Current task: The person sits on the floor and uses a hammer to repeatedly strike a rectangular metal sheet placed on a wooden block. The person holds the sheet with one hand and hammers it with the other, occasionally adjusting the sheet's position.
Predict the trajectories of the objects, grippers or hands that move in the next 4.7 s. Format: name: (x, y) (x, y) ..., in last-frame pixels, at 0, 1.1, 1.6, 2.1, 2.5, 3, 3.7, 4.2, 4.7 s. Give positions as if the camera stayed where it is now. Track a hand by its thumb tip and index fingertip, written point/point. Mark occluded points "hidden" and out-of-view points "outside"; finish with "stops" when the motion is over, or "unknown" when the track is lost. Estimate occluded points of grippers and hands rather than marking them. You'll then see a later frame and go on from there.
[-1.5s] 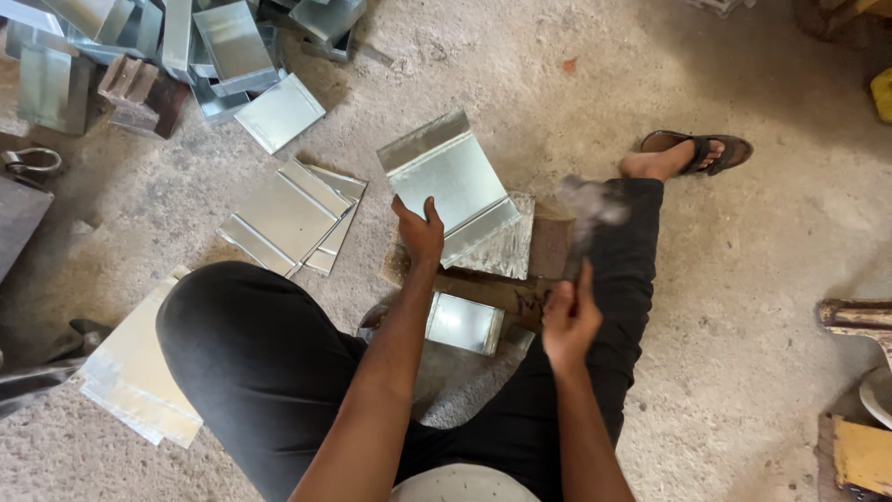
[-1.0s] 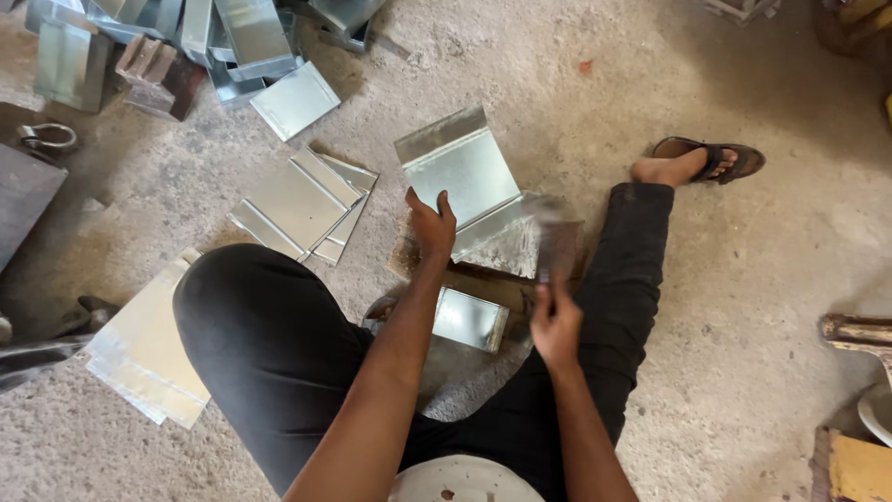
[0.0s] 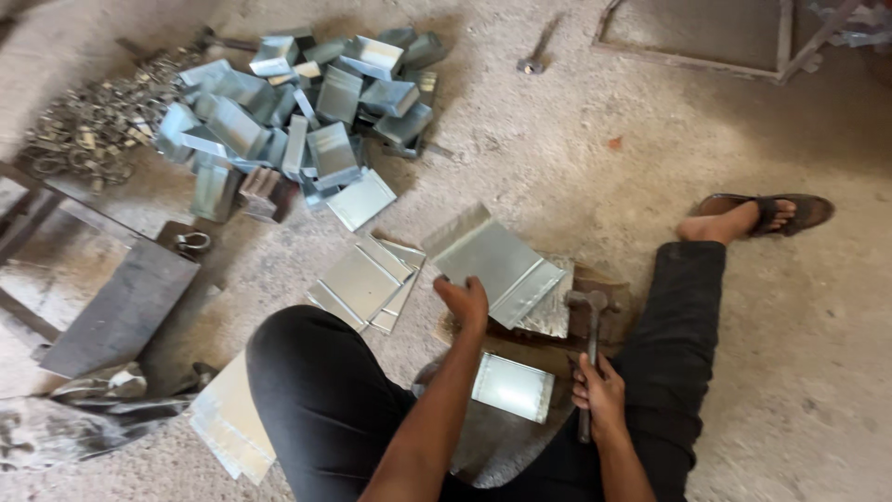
claw hammer: (592, 342) (593, 339) (577, 339) (582, 334) (550, 339) (550, 336) (548, 335) (546, 334) (675, 365)
metal sheet with folded edges: (493, 265) (513, 277) (495, 265) (503, 267) (508, 271) (506, 268) (506, 268) (505, 270) (499, 274)
left hand: (471, 275)/(448, 272) (478, 261)/(449, 246) (457, 259)/(433, 249) (469, 265)/(453, 256) (474, 269)/(462, 261) (475, 265)/(467, 262) (474, 266)/(464, 264) (473, 266)/(460, 258) (468, 270)/(453, 259)
right hand: (582, 356)/(579, 351) (580, 354)/(579, 354) (568, 366)/(582, 347) (573, 359)/(568, 362) (549, 360)/(552, 373) (546, 359)/(549, 377) (548, 358)/(551, 379) (549, 356)/(548, 371) (640, 404)/(611, 386)

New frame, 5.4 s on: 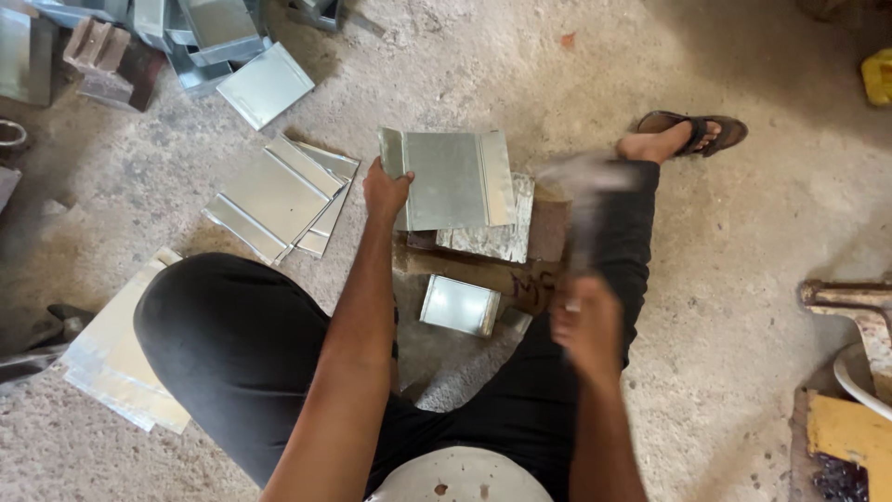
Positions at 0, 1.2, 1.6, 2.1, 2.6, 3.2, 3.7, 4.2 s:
claw hammer: (583, 230) (513, 249) (801, 361) (645, 199) (521, 245) (511, 248) (748, 331) (786, 288)
left hand: (411, 175)/(389, 159) (415, 179)/(393, 164) (414, 185)/(396, 173) (413, 188)/(392, 177) (412, 187)/(391, 177) (417, 189)/(397, 175) (417, 194)/(400, 183) (418, 194)/(398, 183)
right hand: (590, 284)/(568, 295) (529, 285)/(521, 291) (761, 362)/(715, 320) (638, 281)/(609, 287) (532, 283)/(527, 302) (533, 277)/(527, 289) (640, 306)/(625, 275) (732, 319)/(690, 286)

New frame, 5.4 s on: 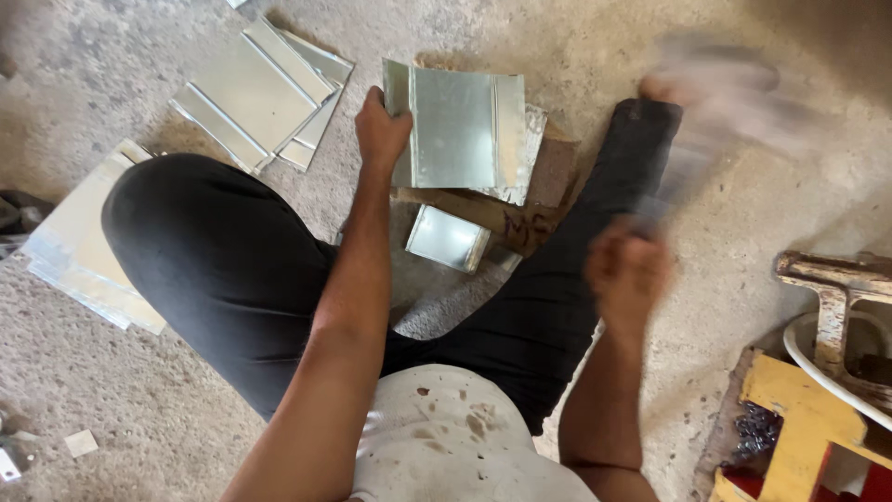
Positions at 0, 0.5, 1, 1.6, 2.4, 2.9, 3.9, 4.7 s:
claw hammer: (680, 167) (529, 161) (593, 190) (662, 253) (516, 165) (700, 253) (644, 129) (770, 225)
right hand: (642, 237)/(612, 238) (530, 215)/(518, 235) (561, 242)/(551, 238) (591, 254)/(577, 236) (527, 213)/(515, 227) (579, 228)/(569, 216) (626, 210)/(598, 219) (718, 249)/(676, 219)

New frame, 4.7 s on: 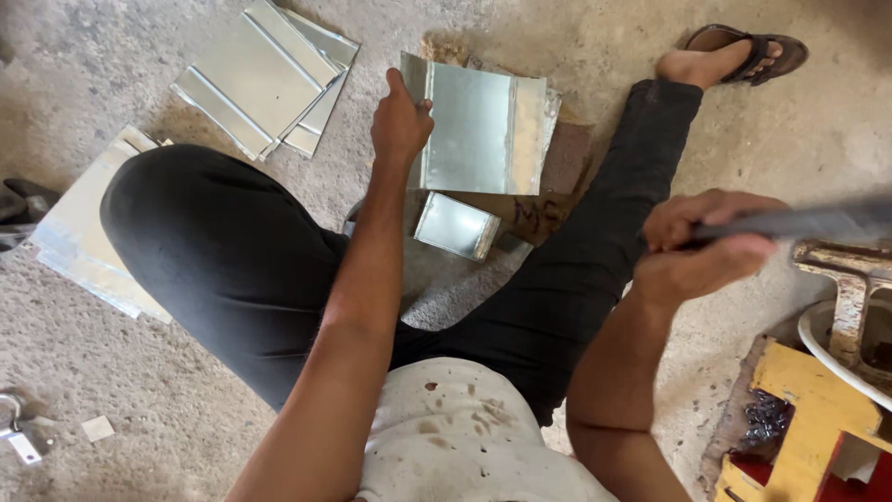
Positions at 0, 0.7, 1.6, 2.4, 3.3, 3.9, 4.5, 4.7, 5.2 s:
claw hammer: (801, 223) (806, 221) (525, 133) (535, 131) (665, 165) (583, 197) (574, 208) (523, 208) (536, 191)
metal sheet with folded edges: (471, 128) (472, 131) (467, 129) (459, 147) (455, 112) (454, 108) (457, 101) (460, 96) (480, 93)
left hand: (427, 104)/(400, 82) (428, 108)/(399, 83) (424, 105)/(396, 82) (418, 118)/(392, 97) (403, 98)/(372, 78) (404, 92)/(369, 69) (404, 87)/(372, 65) (405, 81)/(372, 63) (494, 144)/(522, 121)
right hand: (742, 247)/(698, 214) (751, 245)/(699, 212) (549, 176)/(536, 194) (539, 190)/(525, 205) (622, 229)/(587, 225) (570, 249)/(547, 256) (556, 250)/(541, 254) (531, 251)/(519, 264) (547, 227)/(516, 241)

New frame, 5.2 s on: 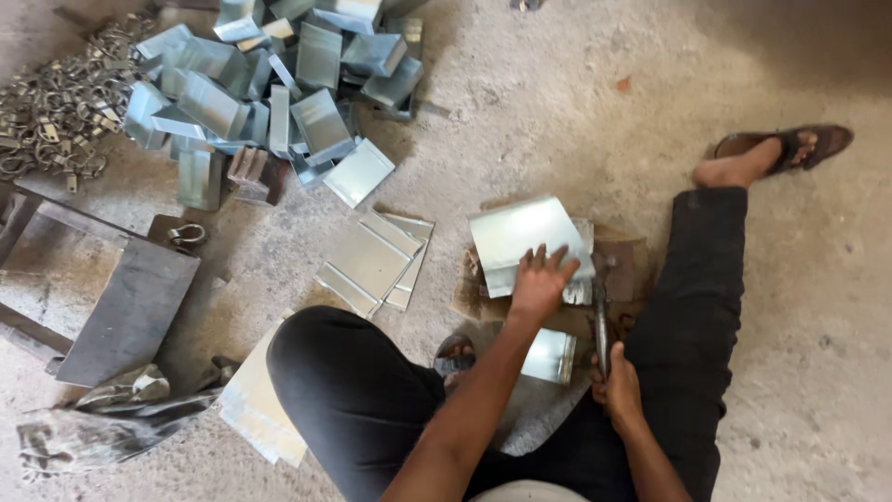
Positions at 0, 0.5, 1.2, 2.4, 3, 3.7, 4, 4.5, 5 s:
claw hammer: (601, 314) (620, 330) (615, 320) (615, 312) (577, 306) (627, 267) (873, 445) (848, 297) (627, 259)
left hand: (551, 280)/(570, 258) (542, 282)/(551, 263) (502, 248)/(482, 250) (510, 233)/(496, 229) (511, 233)/(497, 232) (510, 240)/(493, 236) (498, 245)/(485, 246) (502, 245)/(481, 246) (503, 249)/(476, 251)
right hand: (620, 345)/(595, 364) (625, 351)/(606, 370) (606, 361)/(600, 378) (613, 386)/(598, 374) (593, 361)/(593, 379) (640, 342)/(632, 362) (714, 383)/(683, 364) (761, 361)/(723, 356) (637, 315)/(635, 341)

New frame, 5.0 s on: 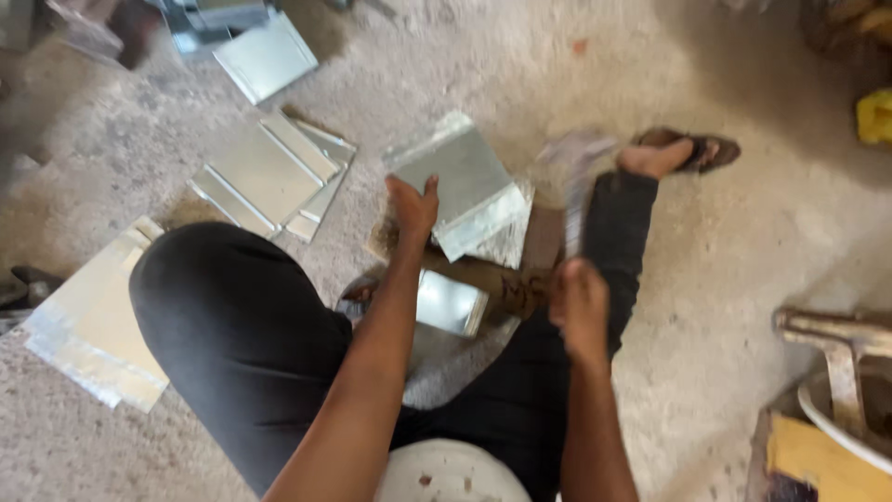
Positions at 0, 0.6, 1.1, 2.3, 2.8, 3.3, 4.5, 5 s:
claw hammer: (576, 209) (549, 219) (543, 230) (561, 222) (763, 300) (723, 226) (551, 219) (565, 224)
metal sheet with folded edges: (454, 185) (451, 194) (451, 186) (453, 183) (460, 178) (464, 178) (469, 173) (467, 168)
left hand: (434, 177)/(401, 173) (432, 180)/(400, 174) (431, 181)/(403, 181) (434, 177)/(405, 175) (438, 174)/(410, 172) (438, 171)/(409, 166) (441, 172)/(415, 169) (443, 168)/(420, 170)
right hand: (576, 264)/(563, 288) (559, 263)/(552, 283) (561, 260)/(548, 275) (556, 258)/(553, 266) (667, 305)/(645, 290) (678, 286)/(649, 275) (555, 271)/(545, 297) (568, 279)/(550, 299)

